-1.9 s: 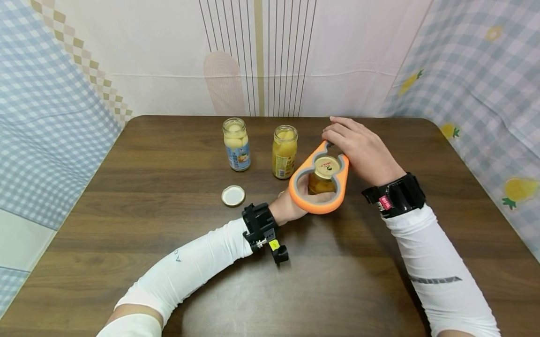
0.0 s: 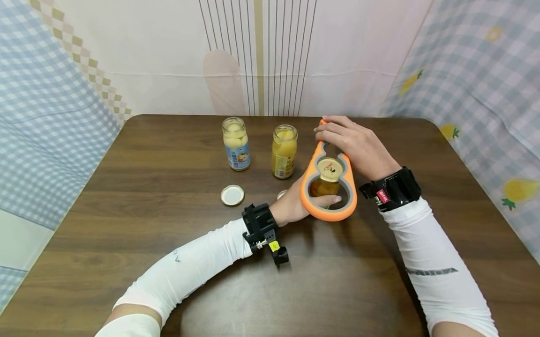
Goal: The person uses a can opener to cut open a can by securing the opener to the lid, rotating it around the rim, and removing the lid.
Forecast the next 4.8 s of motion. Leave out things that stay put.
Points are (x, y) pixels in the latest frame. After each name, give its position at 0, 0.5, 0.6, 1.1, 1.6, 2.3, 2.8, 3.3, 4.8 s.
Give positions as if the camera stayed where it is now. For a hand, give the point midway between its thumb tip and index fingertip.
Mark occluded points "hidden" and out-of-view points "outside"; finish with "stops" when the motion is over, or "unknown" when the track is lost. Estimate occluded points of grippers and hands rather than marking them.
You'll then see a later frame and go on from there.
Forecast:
orange and gray jar opener: (329, 178) (330, 178) (330, 178) (329, 177) (328, 176) (323, 165) (320, 164) (319, 163) (317, 135)
gold jar lid with white underside: (330, 168) (330, 168) (330, 168) (331, 167) (330, 166) (329, 158) (326, 158) (326, 157) (329, 144)
right hand: (328, 142) (324, 142) (324, 142) (327, 141) (331, 141) (332, 143) (336, 141) (334, 144) (346, 139)

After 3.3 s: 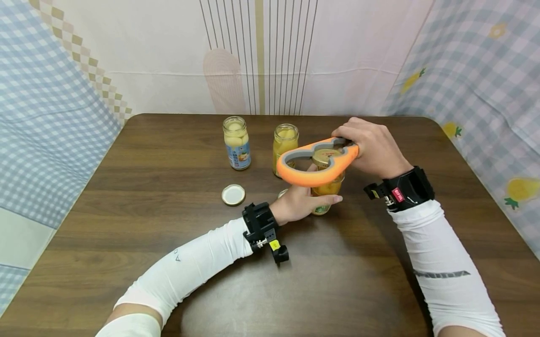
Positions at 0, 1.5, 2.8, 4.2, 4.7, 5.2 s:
orange and gray jar opener: (321, 162) (319, 134) (318, 130) (327, 145) (324, 147) (323, 148)
glass jar of orange fruit: (326, 188) (325, 188) (326, 187) (329, 182) (331, 179) (332, 175)
gold jar lid with white underside: (327, 156) (330, 143) (333, 132) (343, 138) (340, 140) (339, 141)
left hand: (344, 181) (337, 181) (339, 180) (341, 175) (344, 173) (350, 165)
right hand: (335, 143) (348, 138) (347, 129) stops

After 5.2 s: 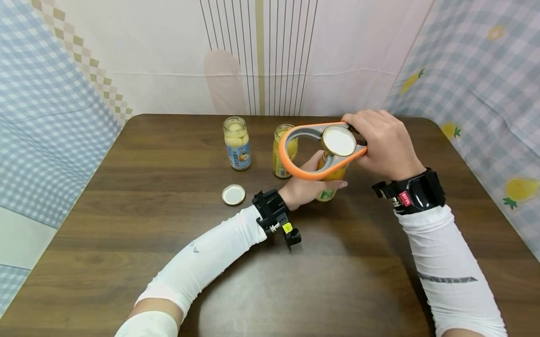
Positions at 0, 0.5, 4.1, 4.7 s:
glass jar of orange fruit: (332, 175) (333, 172) (333, 154) (331, 154)
left hand: (350, 165) (350, 162) (350, 145) (336, 154)
right hand: (346, 131) (347, 131) (357, 131) (357, 130)

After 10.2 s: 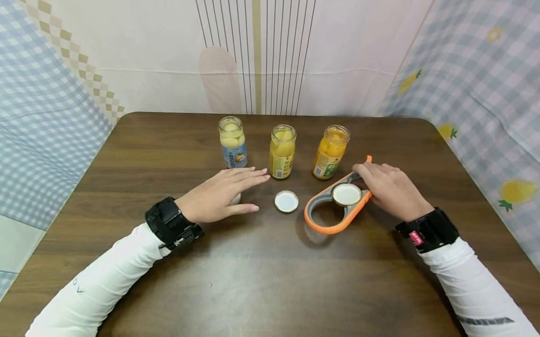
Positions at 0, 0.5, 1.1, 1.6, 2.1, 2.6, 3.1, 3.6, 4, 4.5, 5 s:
orange and gray jar opener: (338, 200) (339, 200) (336, 200) (335, 197) (335, 201) (334, 202) (333, 203) (333, 204) (335, 206) (349, 198) (364, 189)
gold jar lid with white underside: (347, 194) (346, 196) (342, 196) (341, 194) (341, 198) (340, 199) (339, 203) stops
right hand: (360, 179) (363, 183) (361, 189) (359, 189) (361, 192) (359, 192) (357, 192) (357, 192) (359, 191) (372, 181) (389, 174)

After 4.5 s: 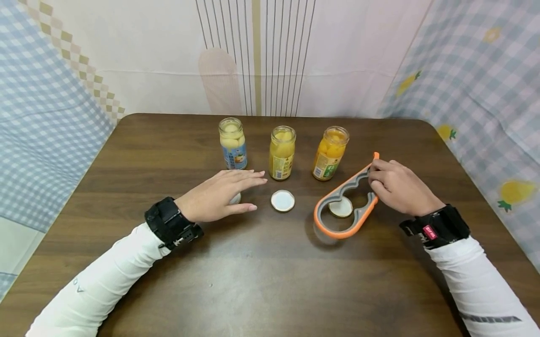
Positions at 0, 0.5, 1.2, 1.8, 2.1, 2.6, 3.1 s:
orange and gray jar opener: (348, 198) (364, 190) (375, 181) (380, 173) (379, 169) (376, 168) hidden
right hand: (371, 182) (389, 175) (404, 173) (408, 172) (403, 175) (390, 182) unknown

